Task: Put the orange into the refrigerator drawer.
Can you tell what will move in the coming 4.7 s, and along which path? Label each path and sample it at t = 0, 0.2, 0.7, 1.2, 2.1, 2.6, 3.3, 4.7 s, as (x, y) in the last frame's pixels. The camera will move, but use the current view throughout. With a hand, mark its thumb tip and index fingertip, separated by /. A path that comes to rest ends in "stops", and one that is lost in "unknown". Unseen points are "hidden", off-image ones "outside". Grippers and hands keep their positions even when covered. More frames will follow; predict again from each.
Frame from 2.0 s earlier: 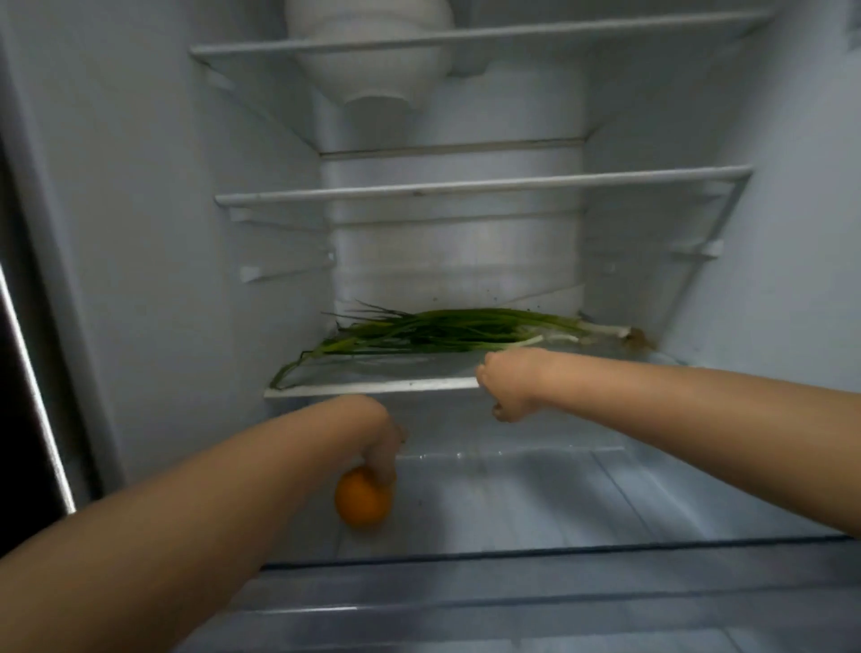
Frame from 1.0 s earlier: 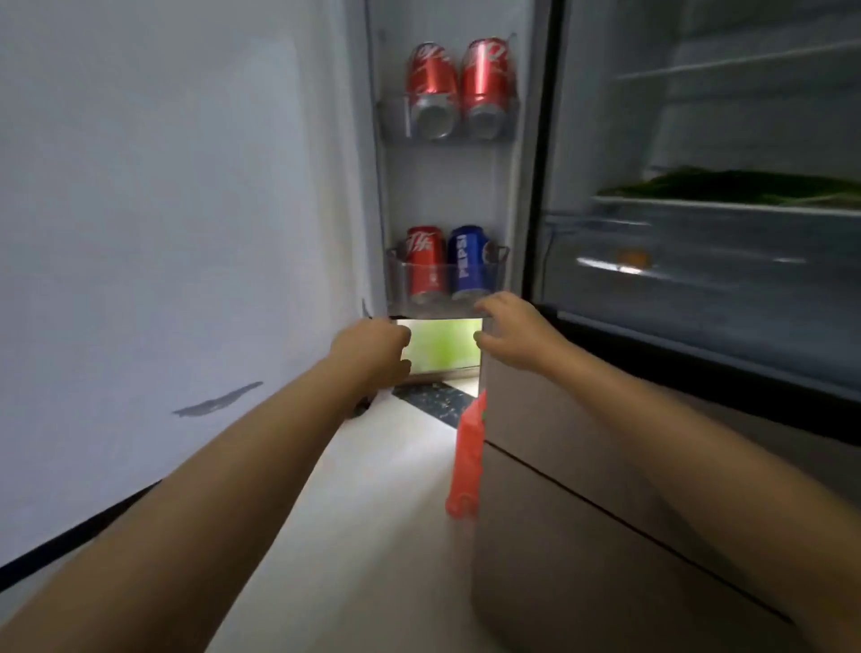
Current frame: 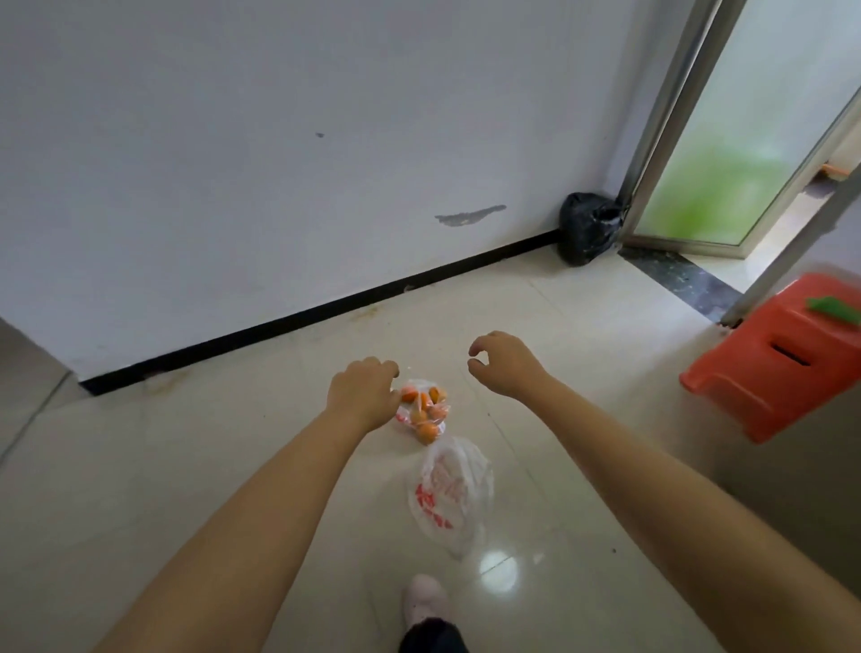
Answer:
bright orange: (409, 394) (409, 394) (409, 394) (409, 394) (410, 392) (411, 390) hidden (392, 357)
yellowish orange: hidden hidden (418, 416) (418, 416) (418, 416) (416, 412) (412, 417) (408, 374)
small clear plastic bag with red print: (421, 411) (421, 411) (421, 411) (421, 411) (417, 407) (416, 405) (415, 404) (397, 355)
left hand: (398, 384)/(394, 365) (372, 351)/(376, 343) (353, 286)/(362, 289) (367, 332)/(373, 335) (399, 394)/(405, 393) (398, 394)/(398, 385) (401, 390)/(419, 391) (395, 359)/(398, 345)
right hand: (470, 358)/(471, 350) (453, 340)/(454, 342) (405, 308)/(410, 315) (395, 365)/(396, 369) (414, 427)/(419, 415) (406, 420)/(409, 429) (406, 420)/(420, 411) (396, 377)/(418, 368)

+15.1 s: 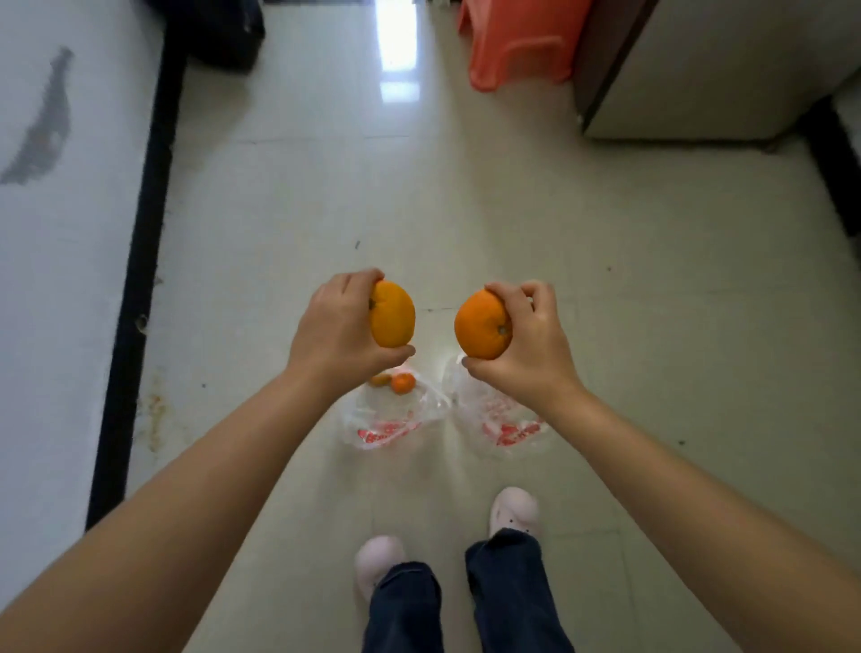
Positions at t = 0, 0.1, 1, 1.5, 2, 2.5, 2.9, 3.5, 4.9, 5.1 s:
yellow-orange orange: (386, 315) (419, 236) hidden hidden hidden hidden outside outside hidden hidden
large orange: (484, 324) (549, 259) hidden hidden hidden hidden outside outside hidden hidden
left hand: (410, 348)/(379, 268) (450, 279)/(420, 168) unknown
right hand: (463, 355)/(483, 283) (518, 298)/(557, 200) unknown

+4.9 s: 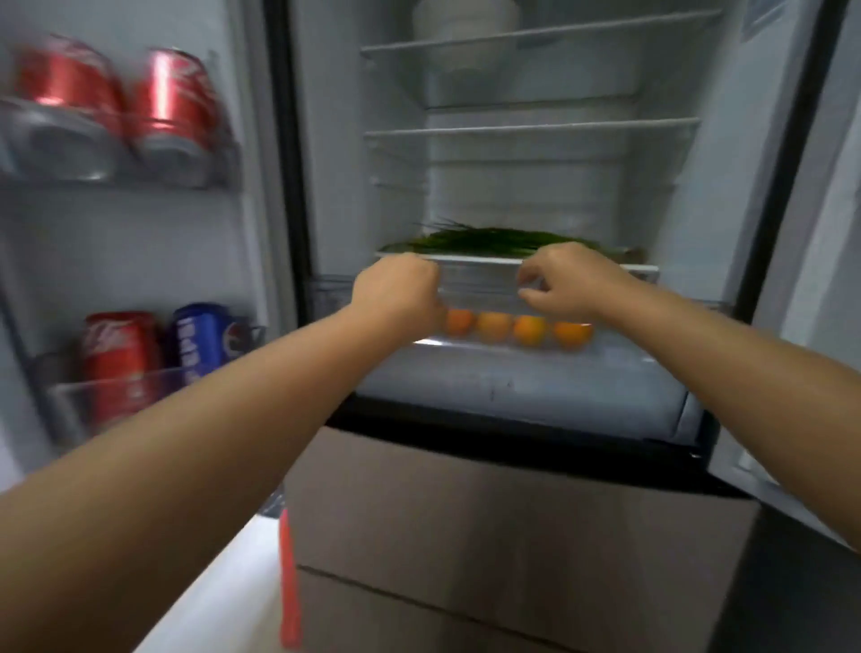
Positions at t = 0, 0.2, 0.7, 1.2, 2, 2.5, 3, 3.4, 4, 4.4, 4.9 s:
left hand: (440, 295)/(427, 285) (262, 389)/(251, 375) unknown
right hand: (517, 287)/(512, 283) (382, 323)/(382, 315) unknown

